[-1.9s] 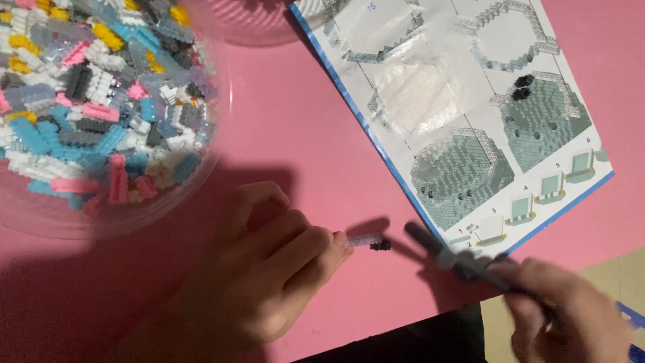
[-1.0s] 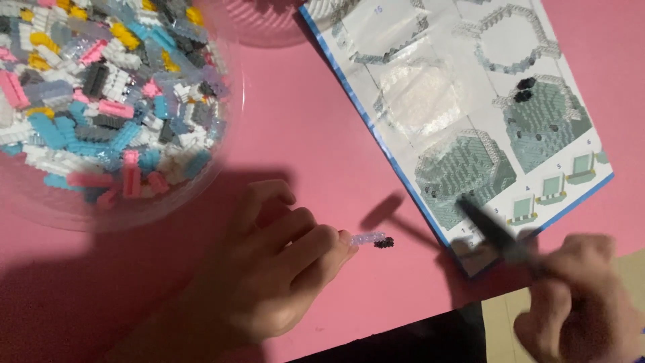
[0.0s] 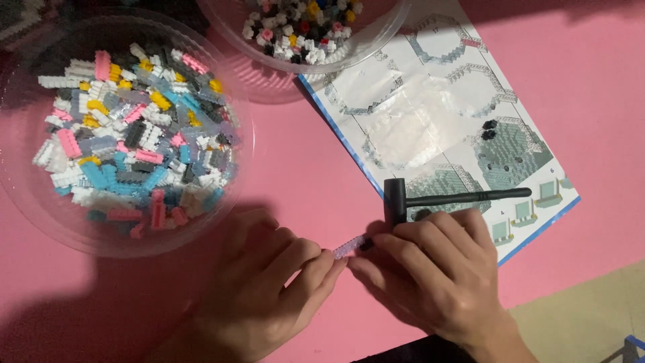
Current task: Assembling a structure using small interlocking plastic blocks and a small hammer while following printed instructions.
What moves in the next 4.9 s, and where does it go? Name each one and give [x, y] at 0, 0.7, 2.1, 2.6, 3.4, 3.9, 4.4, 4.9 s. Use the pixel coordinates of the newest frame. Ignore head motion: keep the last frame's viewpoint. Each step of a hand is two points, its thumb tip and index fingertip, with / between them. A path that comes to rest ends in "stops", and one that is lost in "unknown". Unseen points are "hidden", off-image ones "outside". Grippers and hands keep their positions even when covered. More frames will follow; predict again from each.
translucent lavender block strip with black tip: [338, 253] [361, 266] [345, 259] [338, 258] [346, 256] stops
small black block: [488, 135] [485, 142] [383, 277] [383, 273] [373, 281] [360, 282] stops
left hand: [344, 255]/[327, 259] [343, 275]/[367, 262] [341, 257]/[348, 259] [340, 266]/[347, 253] [349, 262]/[346, 255] [348, 261]/[350, 251] stops
right hand: [348, 254]/[377, 242] [495, 148]/[509, 139] [384, 291]/[392, 268] [386, 300]/[386, 267] [377, 290]/[376, 275] [365, 291]/[356, 273] [363, 287]/[356, 273] [361, 286]/[355, 274]

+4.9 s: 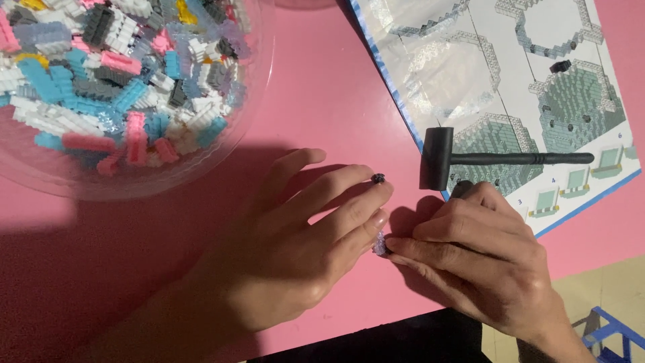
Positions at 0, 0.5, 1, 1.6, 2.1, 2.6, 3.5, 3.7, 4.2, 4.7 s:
small black hammer: [486, 158] [486, 158] [486, 158] [486, 158] [548, 201] [485, 293] [494, 169] stops
translucent lavender block strip with black tip: [379, 226] [379, 227] [380, 228] [379, 229] [376, 216] [374, 216] [385, 244] stops
small black block: [389, 249] [389, 250] [388, 252] [391, 251] [392, 244] [390, 243] [417, 250] [417, 242] [415, 236] [416, 233]
small black block: [560, 67] [560, 67] [560, 67] [560, 67] [560, 67] [560, 67] [560, 67] [564, 70] [500, 150] [429, 239]
left hand: [379, 227]/[386, 211] [379, 222]/[383, 215] [379, 223]/[374, 219] [373, 228]/[380, 217] [375, 221]/[375, 212] [372, 224]/[374, 212] [368, 229]/[373, 238] [355, 229]/[367, 246] [380, 242]/[373, 244] [383, 236]/[376, 241]
right hand: [393, 256]/[387, 242] [399, 269]/[399, 246] [414, 256]/[398, 250] [425, 275]/[396, 239] [582, 239]/[575, 258] [552, 309]/[503, 285] [551, 170]/[564, 145] [553, 89]/[580, 62] [473, 268]/[475, 250] [424, 274]/[431, 225]

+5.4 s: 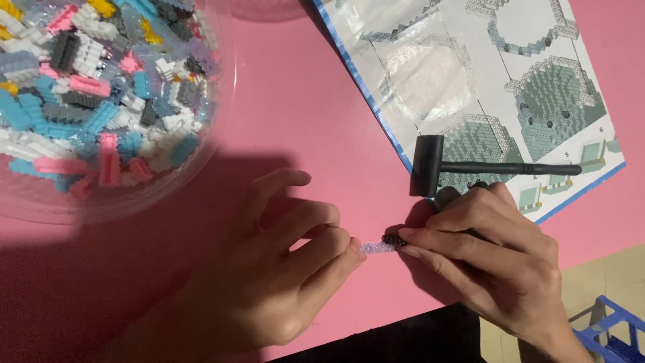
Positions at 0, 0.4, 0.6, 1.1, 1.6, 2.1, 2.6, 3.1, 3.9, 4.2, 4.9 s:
small black hammer: [475, 168] [475, 168] [475, 168] [475, 168] [475, 168] [483, 168] [495, 300] [468, 279] [520, 165] [532, 154] [555, 148]
translucent lavender block strip with black tip: [361, 249] [358, 249] [357, 250] [359, 249] [360, 251] [358, 254] [357, 253] [356, 253] [369, 239] [365, 222] [360, 223]
small black block: [388, 239] [386, 240] [384, 241] [385, 241] [387, 243] [386, 245] [385, 242] [383, 244] [402, 229] [392, 215] [394, 215]
small black block: [399, 241] [396, 242] [395, 243] [396, 242] [395, 243] [398, 247] [397, 245] [393, 246] [414, 231] [407, 216] hidden
left hand: [358, 239]/[343, 251] [354, 236]/[335, 254] [356, 241]/[337, 254] [357, 235]/[337, 252] [360, 242]/[332, 260] [354, 241]/[343, 253] [354, 243]/[340, 255] [353, 241]/[341, 252] [354, 240]/[361, 241] [349, 228]/[354, 223] [371, 234]/[356, 202]
right hand: [410, 250]/[402, 231] [403, 251]/[401, 233] [401, 252]/[403, 234] [397, 252]/[400, 233] [403, 256]/[405, 236] [535, 164]/[531, 159] [542, 316]/[526, 285] [510, 297]/[489, 274] [565, 154]/[575, 152] [559, 168]/[575, 126] [387, 231]/[405, 206]

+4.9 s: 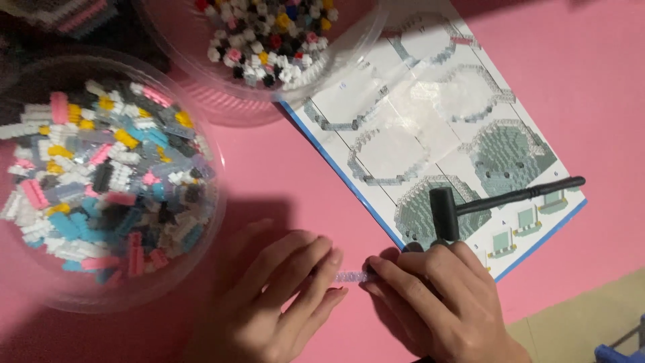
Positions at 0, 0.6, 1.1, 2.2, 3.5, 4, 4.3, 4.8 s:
translucent lavender block strip with black tip: [340, 276] [336, 272] [338, 273] [340, 297] [338, 282] [344, 276] [348, 282] [353, 291]
small black block: [368, 267] hidden hidden [365, 287] [363, 271] [370, 265] [374, 274] [380, 284]
small black block: hidden hidden hidden [378, 287] [374, 272] [379, 265] [383, 274] [390, 284]
left hand: [349, 286]/[333, 259] [344, 284]/[329, 244] [343, 280]/[328, 248] [333, 297]/[335, 290] [331, 282]/[334, 267] [335, 280]/[327, 280] [336, 284]/[327, 279] [343, 286]/[338, 281]
right hand: [366, 280]/[376, 259] [368, 269]/[375, 255] [364, 280]/[369, 259] outside outside [410, 286]/[411, 279] [412, 279]/[413, 271] [422, 291]/[417, 264]

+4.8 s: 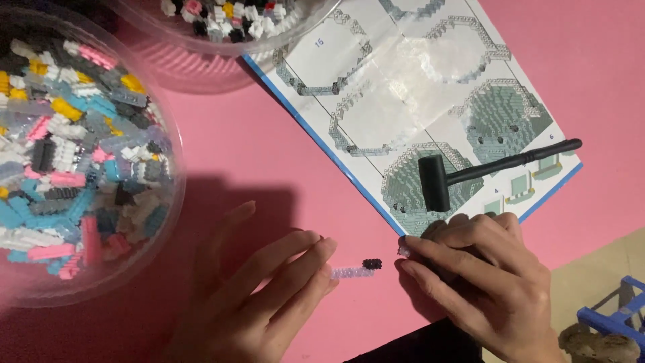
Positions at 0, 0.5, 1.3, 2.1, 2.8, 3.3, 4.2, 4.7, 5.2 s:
small black hammer: [480, 170] [480, 170] [480, 170] [480, 170] [480, 170] [480, 170] [498, 183] stops
tiny translucent block: [403, 251] [398, 266] [384, 266] hidden hidden [384, 262] stops
left hand: [328, 269]/[322, 263] [331, 272]/[321, 272] [332, 271]/[324, 267] [326, 284]/[327, 270] [331, 288]/[329, 273] [332, 285]/[325, 275] [332, 278]/[324, 275] [329, 280]/[321, 277] [325, 288]/[318, 282]
right hand: [412, 269]/[407, 241] [414, 279]/[402, 259] [399, 277]/[386, 254] [400, 259]/[395, 265] [398, 258]/[403, 273] [384, 284]/[371, 242] [533, 202]/[534, 192] [388, 275]/[384, 244] [386, 267]/[377, 247]

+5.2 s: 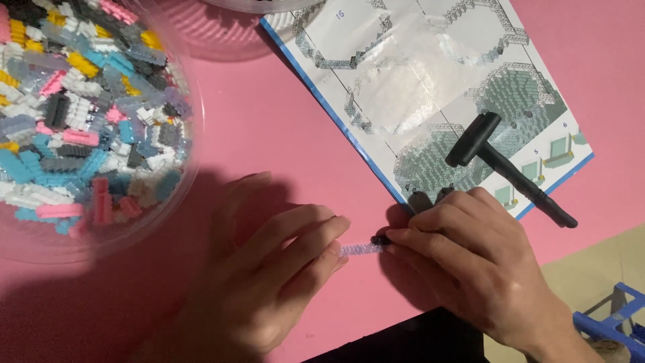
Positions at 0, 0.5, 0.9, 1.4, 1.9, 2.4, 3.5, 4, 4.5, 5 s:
small black hammer: [507, 170] [507, 170] [507, 170] [519, 189] [451, 273] [506, 256] [464, 171] stops
tiny translucent block: [398, 242] [398, 243] [399, 244] [398, 242] [391, 241] [395, 293] hidden [385, 238] stops
left hand: [340, 263]/[333, 257] [344, 261]/[338, 253] [345, 255]/[333, 259] [344, 254]/[334, 254] [341, 252]/[326, 263] [337, 246]/[322, 260] [341, 238]/[324, 249] [333, 243]/[324, 251] [332, 254]/[325, 249] [334, 245]/[325, 247]
right hand: [398, 248]/[389, 228] [411, 253]/[389, 229] [515, 199]/[542, 171] [563, 221]/[565, 221] [502, 289]/[480, 286] [539, 291]/[512, 276] [402, 279]/[403, 260] [399, 247]/[391, 228] stops

